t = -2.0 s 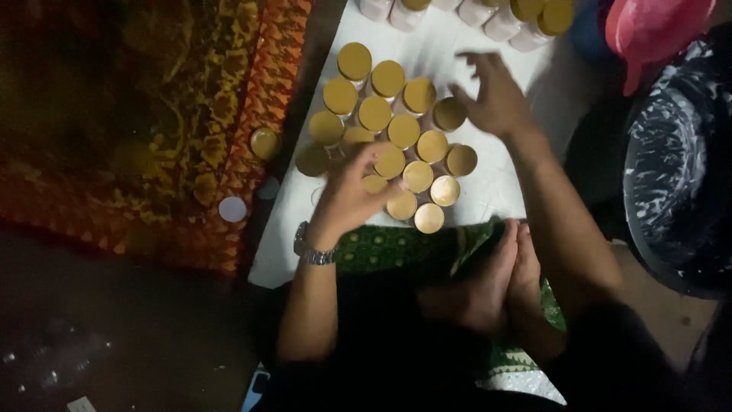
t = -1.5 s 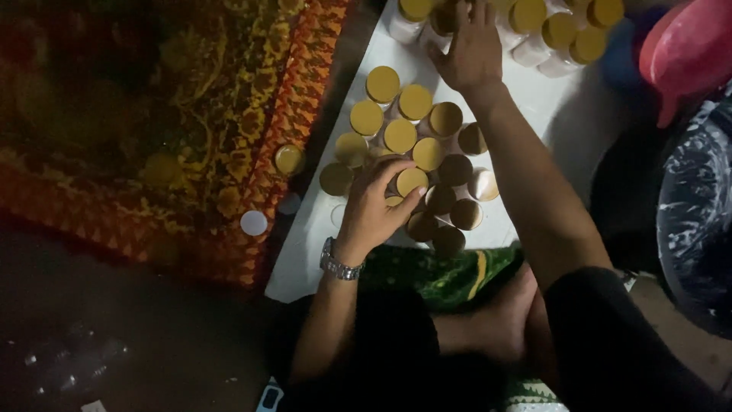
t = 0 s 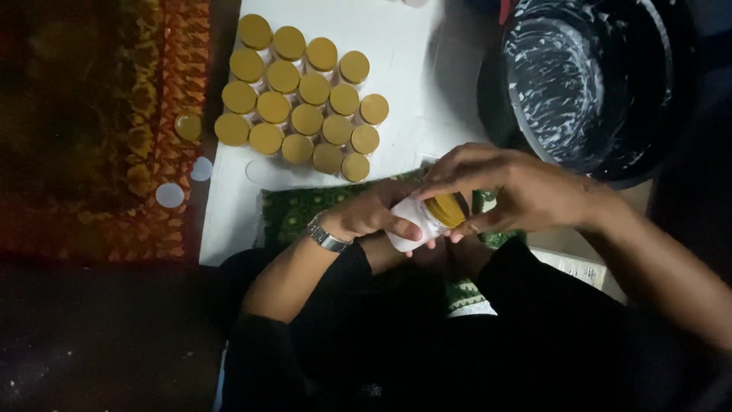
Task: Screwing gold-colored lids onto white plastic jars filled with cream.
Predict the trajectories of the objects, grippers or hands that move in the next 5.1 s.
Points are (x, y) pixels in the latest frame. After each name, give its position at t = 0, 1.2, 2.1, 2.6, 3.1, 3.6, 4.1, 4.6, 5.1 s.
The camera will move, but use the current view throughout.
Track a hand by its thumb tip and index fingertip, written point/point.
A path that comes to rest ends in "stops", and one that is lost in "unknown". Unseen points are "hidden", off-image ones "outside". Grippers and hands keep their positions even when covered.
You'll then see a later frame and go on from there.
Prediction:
white cream jar: (414, 224) (423, 220) (420, 220) (418, 246) (416, 227) (416, 233) (423, 206) (419, 201) (424, 198)
gold jar lid: (446, 207) (448, 197) (449, 196) (451, 233) (446, 209) (449, 217) (450, 197) (450, 193) (451, 181)
left hand: (421, 240)/(439, 210) (430, 237)/(449, 195) (428, 240)/(444, 192) (417, 262)/(451, 244) (417, 245)/(444, 204) (416, 248)/(439, 219) (445, 239)/(442, 182) (446, 234)/(434, 176) (456, 214)/(433, 163)
right hand: (455, 244)/(423, 195) (461, 240)/(427, 188) (455, 235)/(433, 173) (469, 276)/(427, 222) (460, 246)/(430, 187) (490, 241)/(438, 224) (454, 216)/(451, 180) (460, 224)/(440, 171) (446, 197)/(444, 162)

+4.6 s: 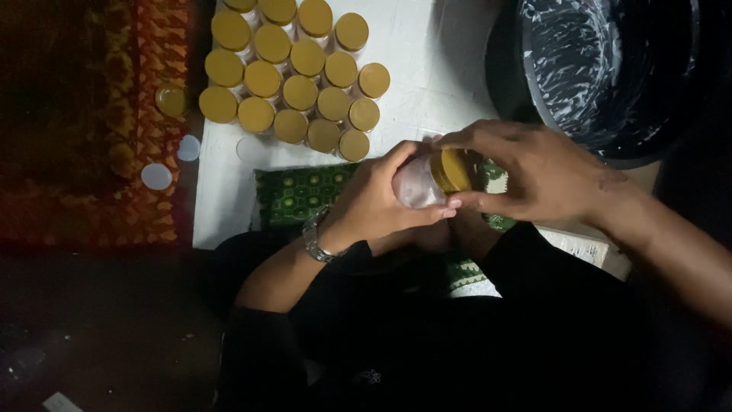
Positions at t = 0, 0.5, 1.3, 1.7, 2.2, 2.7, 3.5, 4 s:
white cream jar: (417, 183) (423, 179) (435, 179) (438, 191) (424, 183) (426, 178) (439, 193) (441, 205)
gold jar lid: (452, 171) (452, 156) (470, 150) (475, 169) (472, 169) (467, 158) (484, 178) (489, 193)
left hand: (446, 216)/(434, 152) (457, 193)/(433, 137) (465, 210)/(442, 140) (444, 204)/(456, 151) (445, 224)/(441, 143) (456, 209)/(434, 145) (454, 233)/(447, 166) (457, 234)/(449, 163)
right hand: (462, 205)/(441, 145) (447, 175)/(445, 134) (481, 161)/(461, 130) (484, 188)/(450, 144) (487, 214)/(460, 146) (465, 182)/(453, 130) (494, 209)/(472, 151) (481, 225)/(455, 152)

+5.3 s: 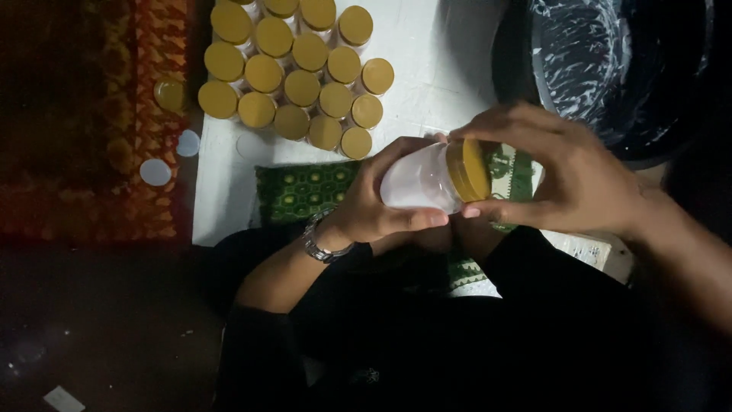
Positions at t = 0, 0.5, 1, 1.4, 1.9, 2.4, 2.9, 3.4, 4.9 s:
white cream jar: (417, 182) (410, 193) (407, 208) (422, 188) (418, 183) (421, 177) (428, 202) (431, 203) (419, 146)
gold jar lid: (468, 171) (455, 171) (430, 170) (451, 158) (450, 167) (464, 160) (476, 198) (477, 199) (446, 115)
left hand: (437, 223)/(441, 146) (395, 182)/(448, 185) (379, 178)/(443, 190) (429, 201)/(445, 172) (447, 212)/(432, 146) (446, 206)/(420, 136) (416, 174)/(458, 197) (396, 205)/(459, 150) (449, 172)/(419, 102)
right hand: (478, 223)/(463, 140) (472, 222)/(459, 119) (440, 227)/(449, 179) (460, 203)/(445, 133) (447, 201)/(434, 147) (448, 189)/(463, 125) (478, 225)/(461, 184) (471, 225)/(458, 184) (439, 127)/(433, 100)

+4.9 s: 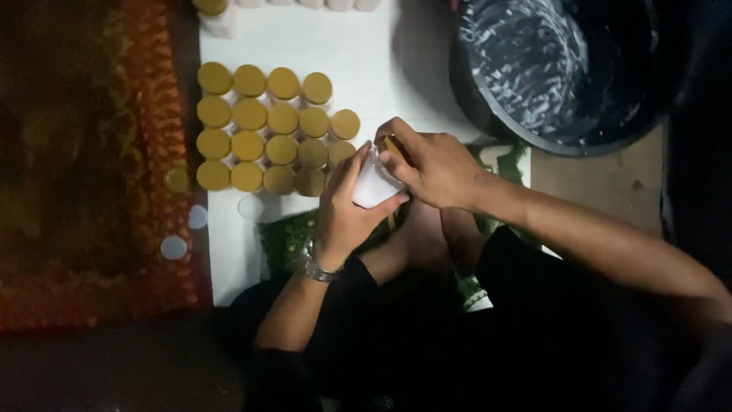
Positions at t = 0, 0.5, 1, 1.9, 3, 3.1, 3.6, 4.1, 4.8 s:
white cream jar: (375, 180) (382, 184) (383, 176) (382, 174) (387, 176) (388, 184) (386, 182) (382, 181) (382, 200)
gold jar lid: (393, 150) (407, 157) (406, 145) (413, 144) (417, 149) (417, 166) (416, 166) (403, 153) (408, 181)
left hand: (408, 199)/(370, 143) (375, 176)/(406, 173) (413, 192)/(375, 140) (415, 206)/(361, 149) (407, 197)/(385, 140) (354, 161)/(398, 149) (372, 204)/(388, 138) (419, 206)/(381, 146) (370, 176)/(405, 172)
right hand: (386, 162)/(383, 139) (402, 167)/(387, 132) (404, 157)/(394, 128) (420, 161)/(399, 127) (415, 162)/(401, 126) (412, 181)/(401, 144) (413, 181)/(401, 144) (405, 168)/(393, 140) (402, 194)/(389, 165)

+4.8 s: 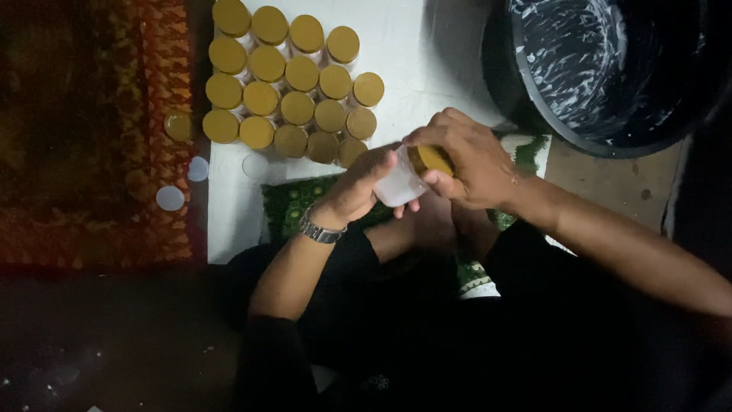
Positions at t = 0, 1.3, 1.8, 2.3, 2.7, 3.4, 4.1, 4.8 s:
white cream jar: (400, 179) (397, 153) (378, 163) (237, 145) (242, 27) (293, 55) (390, 148) (390, 148)
gold jar lid: (431, 160) (427, 122) (408, 140) (248, 117) (264, 11) (296, 45) (391, 138) (391, 138)
left hand: (389, 152)/(424, 151) (426, 176)/(399, 122) (403, 160)/(413, 144) (342, 119)/(343, 92) (285, 108)/(213, 71) (218, 108)/(221, 91) (215, 106)/(222, 92) (220, 94)/(232, 86)
right hand: (425, 173)/(411, 142) (428, 129)/(417, 103) (432, 146)/(416, 111) (351, 106)/(352, 73) outside (371, 69)/(385, 49) (347, 10)/outside outside

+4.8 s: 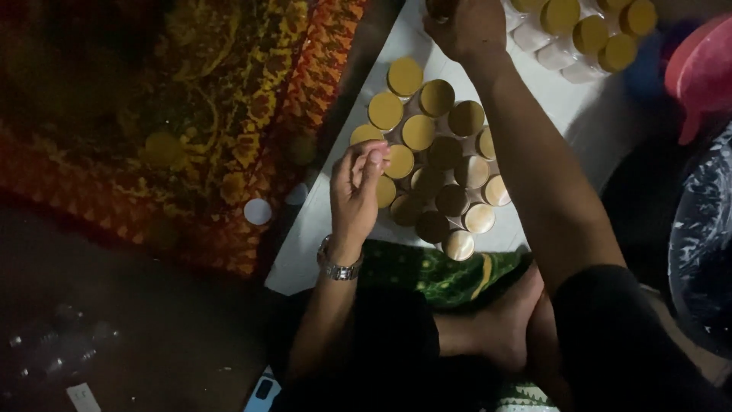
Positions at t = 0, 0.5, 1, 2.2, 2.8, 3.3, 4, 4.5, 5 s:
white cream jar: (436, 21) (442, 36) (449, 222) (562, 345) (571, 399) outside (589, 395) (587, 382) (614, 387)
gold jar lid: (441, 7) (448, 23) (492, 216) (677, 408) outside outside (638, 391) (634, 376) (656, 346)
left hand: (378, 156)/(386, 146) (381, 161)/(384, 151) (472, 262)/(464, 190) (564, 386)/(590, 318) outside/(601, 382) outside/(625, 409) outside/(629, 365) outside/(616, 339) outside/(635, 333)
right hand: (430, 21)/(440, 24) (437, 38)/(448, 9) (492, 262)/(472, 192) outside/(625, 388) outside outside (631, 409)/(643, 355) (604, 393)/(635, 347) (649, 364)/(658, 330)

